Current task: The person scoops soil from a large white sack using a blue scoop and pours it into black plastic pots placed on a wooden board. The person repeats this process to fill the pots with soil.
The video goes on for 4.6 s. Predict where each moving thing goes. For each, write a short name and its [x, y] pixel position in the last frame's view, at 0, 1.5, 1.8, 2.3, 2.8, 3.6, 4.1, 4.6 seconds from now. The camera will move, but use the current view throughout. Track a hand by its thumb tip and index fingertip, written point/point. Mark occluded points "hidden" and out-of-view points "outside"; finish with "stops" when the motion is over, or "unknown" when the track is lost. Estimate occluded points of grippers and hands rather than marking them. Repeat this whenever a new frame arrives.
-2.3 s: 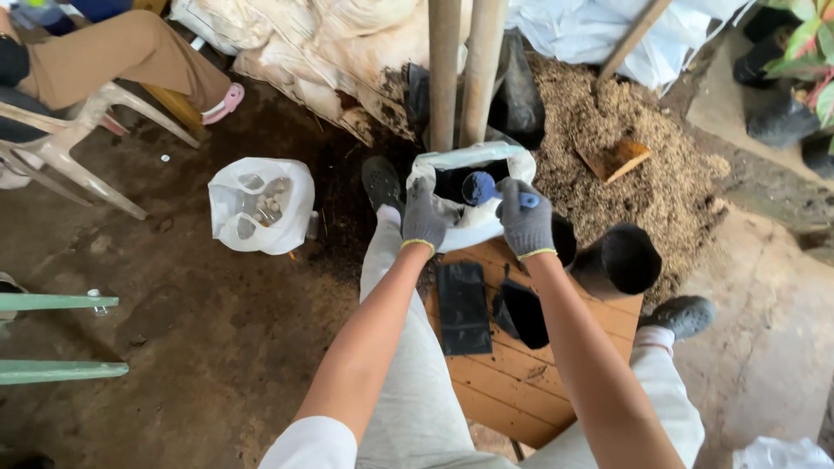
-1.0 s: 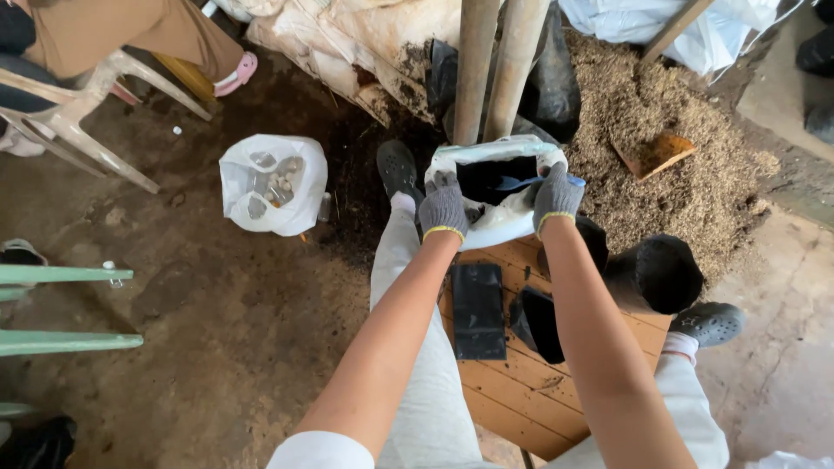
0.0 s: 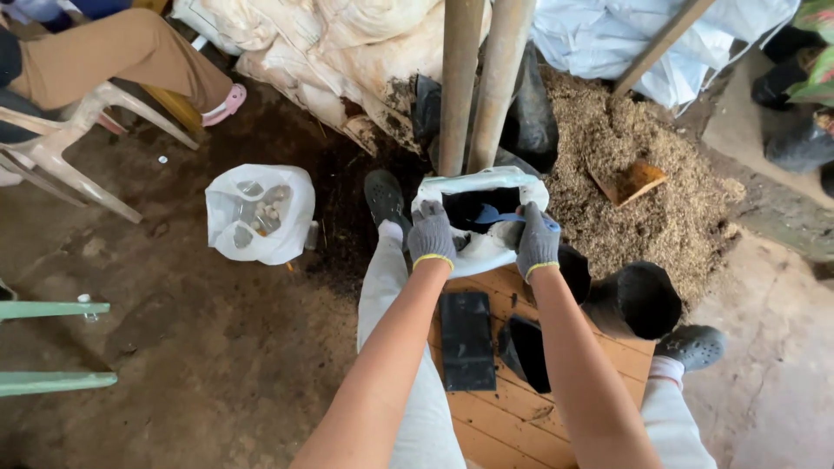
blue plastic scoop: [511, 218] [569, 252] [601, 334] [578, 399] [570, 399] [583, 385] [581, 375] [574, 368]
left hand: [439, 233]/[433, 197] [468, 214]/[481, 199] [493, 276]/[512, 259] [505, 340]/[510, 316] [500, 331]/[506, 310] [475, 322]/[492, 308] [474, 344]/[489, 326] [495, 322]/[501, 321]
right hand: [524, 198]/[516, 206] [603, 243]/[586, 253] [644, 334]/[629, 343] [585, 397]/[577, 401] [558, 409]/[555, 399] [594, 380]/[584, 392] [596, 369]/[586, 384] [590, 360]/[576, 373]

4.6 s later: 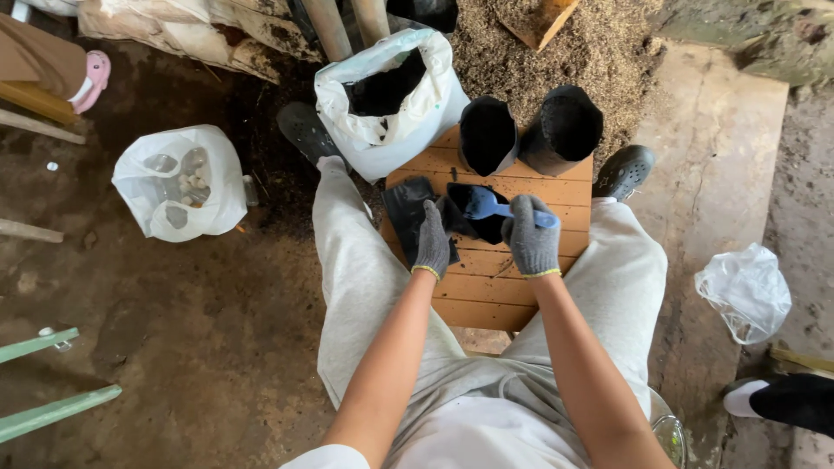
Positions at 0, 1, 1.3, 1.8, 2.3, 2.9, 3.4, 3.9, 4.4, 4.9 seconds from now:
blue plastic scoop: [504, 210] [512, 215] [507, 214] [517, 220] [522, 222] [519, 216] [503, 212] [527, 213] [527, 213] [507, 219]
left hand: [432, 200]/[442, 200] [428, 186]/[437, 193] [426, 190]/[436, 197] [431, 200]/[437, 202] [435, 199]/[436, 196] [445, 199]/[443, 192] [442, 200]/[440, 197] [459, 203]/[448, 187] [496, 230]/[485, 222] [465, 218]/[446, 208]
right hand: [517, 196]/[508, 213] [522, 201]/[514, 220] [519, 199]/[509, 217] [527, 200]/[520, 220] [533, 201]/[526, 223] [525, 198]/[518, 214] [512, 195]/[507, 209] [527, 196]/[526, 213] [534, 193]/[531, 219] [503, 211]/[502, 227]

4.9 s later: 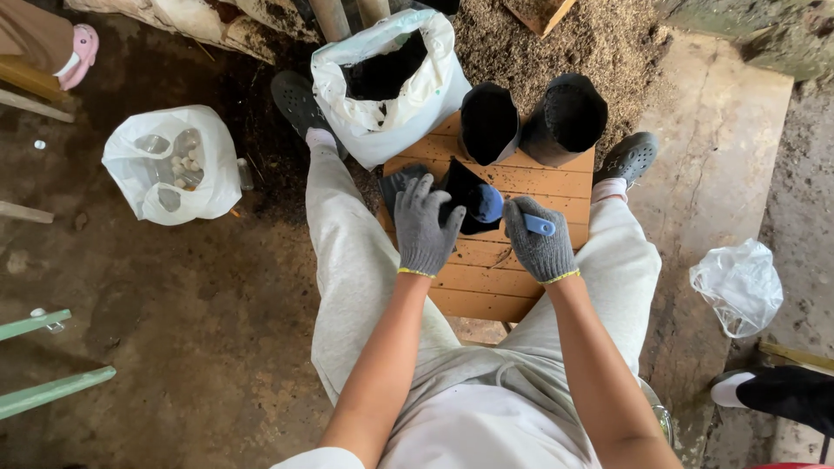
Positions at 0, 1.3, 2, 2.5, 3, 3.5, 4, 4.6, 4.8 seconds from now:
blue plastic scoop: [509, 212] [497, 203] [510, 159] [393, 73] [418, 45] [422, 43] [425, 62] [423, 51] [428, 46]
left hand: [466, 210]/[447, 199] [435, 174]/[432, 176] [387, 149]/[384, 149] [372, 119]/[320, 83] [367, 123]/[325, 85] [362, 124]/[325, 84] [368, 122]/[326, 83] [371, 119]/[326, 80] [371, 114]/[333, 82]
right hand: [505, 203]/[504, 220] [500, 196]/[491, 203] [520, 142]/[509, 154] [388, 74]/[386, 60] [394, 43]/[400, 41] [414, 15]/[413, 42] [421, 42]/[417, 61] [429, 24]/[421, 42] [434, 19]/[425, 40]

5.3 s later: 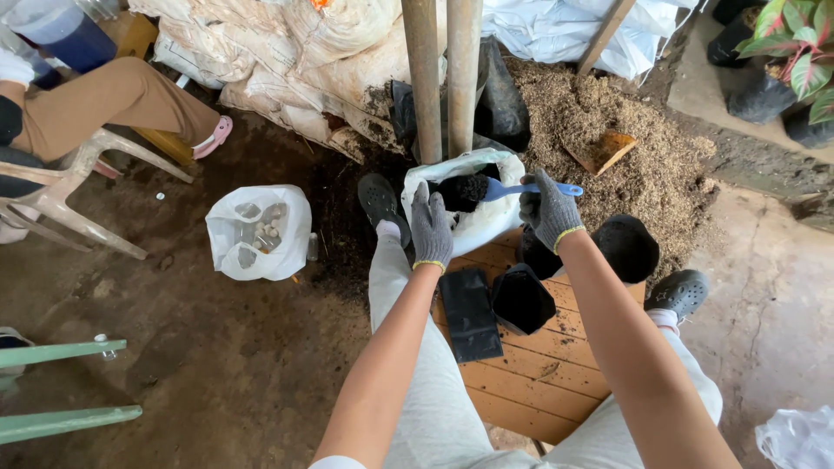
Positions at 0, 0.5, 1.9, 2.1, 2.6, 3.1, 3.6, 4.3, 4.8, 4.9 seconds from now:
blue plastic scoop: [516, 189] [559, 248] [544, 322] [546, 321] [562, 342] [555, 335] [552, 322] stops
left hand: [437, 195]/[425, 183] [458, 254]/[455, 238] [496, 298]/[487, 281] [492, 297]/[485, 281] [502, 303]/[497, 285] stops
right hand: [538, 169]/[522, 179] [586, 231]/[569, 237] [548, 311]/[539, 321] [552, 315]/[540, 327] [567, 333]/[556, 346] [549, 331]/[549, 332] [557, 339]/[560, 331] [555, 332]/[558, 324] [556, 326]/[565, 337] [557, 321]/[567, 334]

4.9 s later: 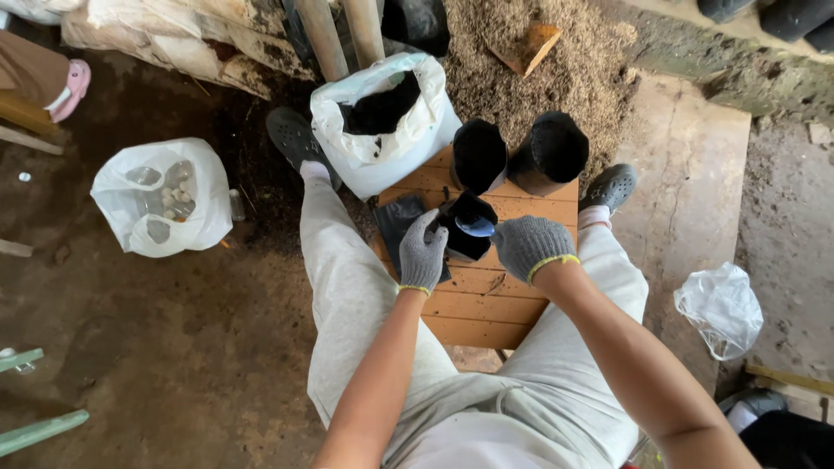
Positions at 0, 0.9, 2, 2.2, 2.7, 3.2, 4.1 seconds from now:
blue plastic scoop: [491, 231] [473, 237] [478, 240] [478, 249] [490, 248] [476, 243] [479, 228]
left hand: [445, 228]/[437, 209] [428, 213]/[430, 203] [418, 209]/[429, 200] [402, 227]/[416, 210] [418, 243]/[425, 223] [413, 225]/[425, 212] [418, 203]/[429, 202]
right hand: [498, 234]/[510, 246] [483, 253]/[480, 242] [488, 243]/[487, 240] [491, 268]/[489, 258] [496, 252]/[493, 251] [484, 252]/[482, 249] [488, 232]/[486, 232]

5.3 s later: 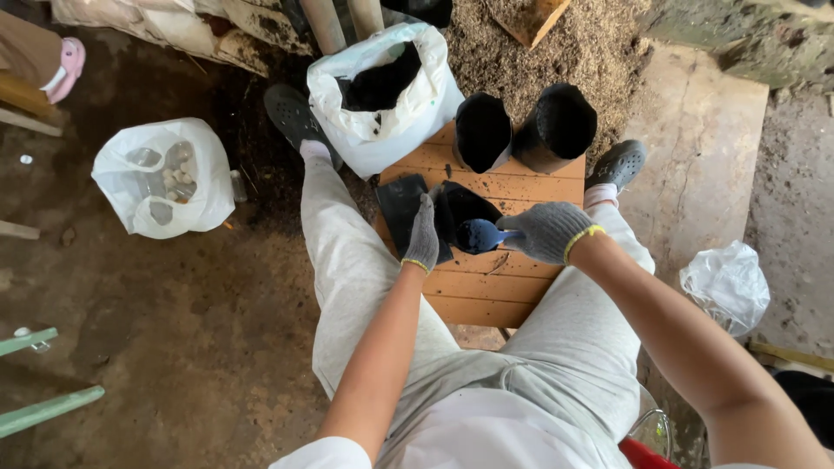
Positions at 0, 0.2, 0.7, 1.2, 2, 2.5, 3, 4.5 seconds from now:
blue plastic scoop: [503, 236] [499, 236] [482, 216] [500, 225] [501, 227] [504, 236] [511, 226] [506, 164]
left hand: [417, 225]/[429, 201] [419, 225]/[430, 201] [420, 228]/[430, 204] [418, 226]/[432, 203] [416, 228]/[431, 202] [407, 220]/[421, 203] [448, 197]/[439, 186] [395, 155]/[363, 147]
right hand: [502, 238]/[503, 234] [498, 230]/[495, 224] [486, 229]/[487, 221] [512, 219]/[514, 202] [491, 209]/[506, 222] [480, 223]/[499, 228] [505, 216]/[513, 222] [531, 172]/[521, 159]

